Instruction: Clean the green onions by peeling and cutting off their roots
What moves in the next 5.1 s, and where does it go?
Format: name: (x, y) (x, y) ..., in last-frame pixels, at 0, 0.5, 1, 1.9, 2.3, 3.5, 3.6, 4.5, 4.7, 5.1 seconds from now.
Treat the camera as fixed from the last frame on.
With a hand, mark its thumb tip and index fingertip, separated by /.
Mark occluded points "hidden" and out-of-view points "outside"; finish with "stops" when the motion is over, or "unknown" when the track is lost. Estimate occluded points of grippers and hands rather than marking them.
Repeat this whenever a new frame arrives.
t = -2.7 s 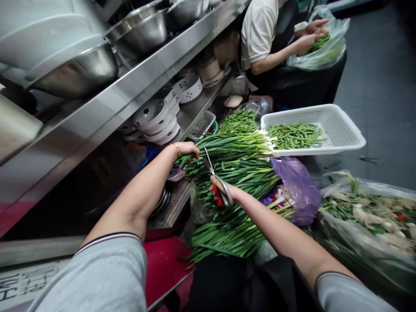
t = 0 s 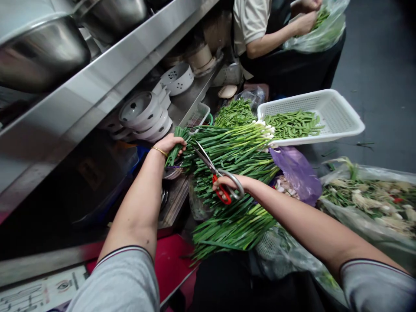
red and grey handled scissors: (216, 173) (295, 211) outside (344, 226) (360, 233) (359, 236) (359, 236) (304, 223) (317, 225) outside
small bunch of green onions: (240, 227) (240, 227) (240, 227) (240, 227) (253, 223) (250, 217) (243, 222) (252, 226) (249, 218) (216, 199)
handful of green onion leaf tips: (176, 149) (285, 186) outside stops
purple plastic bag: (296, 173) (296, 173) (296, 173) (292, 172) (277, 175) stops
right hand: (209, 182)/(214, 186) (285, 219)/(294, 233) outside (325, 221)/(331, 231) (344, 224)/(346, 236) unknown

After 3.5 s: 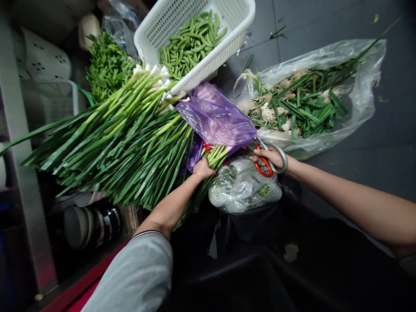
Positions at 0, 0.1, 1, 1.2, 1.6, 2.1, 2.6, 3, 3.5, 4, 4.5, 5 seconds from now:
red and grey handled scissors: (263, 150) (263, 150) (223, 164) (229, 162) (286, 210) hidden outside (319, 168) (337, 162) (344, 165) (361, 154) (334, 158)
small bunch of green onions: (204, 173) (198, 182) (200, 184) (194, 181) (126, 195) (191, 205) (206, 161) (219, 156) (225, 155) (224, 157) (227, 148) (229, 154)
left hand: (213, 172)/(206, 162) (205, 173)/(204, 167) (209, 180)/(217, 173) (198, 189)/(207, 179) (104, 261)/(118, 229) outside (224, 208)/(223, 189) (246, 167)/(246, 159) (259, 162)/(257, 155) (265, 167)/(257, 158) (268, 153)/(259, 147) (272, 162)/(263, 153)

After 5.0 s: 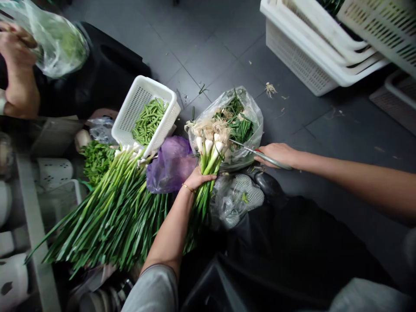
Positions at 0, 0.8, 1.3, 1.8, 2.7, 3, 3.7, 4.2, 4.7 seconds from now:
red and grey handled scissors: (258, 154) (258, 161) (257, 158) (256, 155) (251, 158) (252, 164) (252, 153) (248, 154) (250, 161)
small bunch of green onions: (205, 179) (199, 179) (205, 178) (205, 175) (203, 178) (203, 178) (194, 180) stops
left hand: (217, 177)/(213, 172) (210, 171)/(203, 163) (215, 172)/(208, 162) (214, 169)/(207, 161) (216, 171)/(208, 163) (215, 172)/(209, 163) (205, 177)/(200, 170) (210, 180)/(207, 171) (206, 174)/(200, 165)
right hand: (255, 158)/(261, 158) (256, 167)/(262, 170) unknown

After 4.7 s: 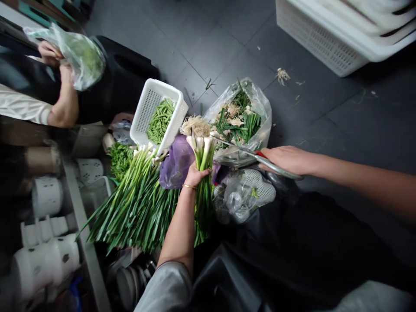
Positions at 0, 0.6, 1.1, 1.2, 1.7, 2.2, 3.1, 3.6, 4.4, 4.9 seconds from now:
right hand: (259, 163)/(265, 161) (272, 161)/(276, 164) (257, 165)/(262, 161) (262, 166)/(265, 163) (270, 164)/(272, 165) (269, 169)/(272, 166) (257, 167)/(264, 166) (255, 166)/(263, 169) (257, 171)/(262, 167) (255, 168)/(261, 167)

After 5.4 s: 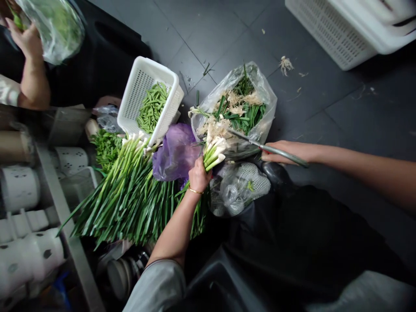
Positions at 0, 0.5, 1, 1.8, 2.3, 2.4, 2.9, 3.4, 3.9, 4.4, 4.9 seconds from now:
red and grey handled scissors: (244, 145) (229, 135) (224, 135) (251, 160) (253, 155) (254, 156) (255, 151) (256, 159) (257, 150) (255, 161) (257, 156)
small bunch of green onions: (203, 175) (212, 162) (213, 166) (211, 171) (208, 172) (205, 172) (203, 173) stops
left hand: (209, 169)/(202, 156) (218, 157)/(208, 145) (221, 165)/(221, 156) (216, 175)/(220, 168) (217, 172)/(213, 168) (215, 172)/(211, 166) (214, 172)/(209, 168) (210, 169)/(206, 168) (212, 170)/(207, 166) (210, 167)/(205, 162) (209, 167)/(204, 162)

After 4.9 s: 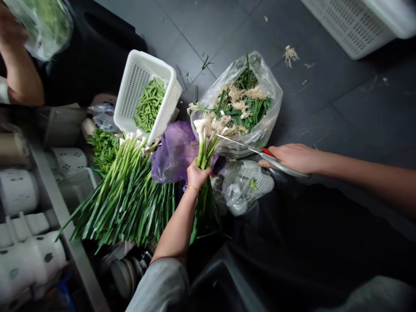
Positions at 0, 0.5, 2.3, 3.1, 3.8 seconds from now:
red and grey handled scissors: (262, 154) (261, 150) (255, 157) (252, 156) (250, 157)
right hand: (257, 162)/(270, 162) (257, 159)/(268, 154) (257, 167)/(268, 167) (250, 166)/(259, 165) (249, 166)/(258, 165)

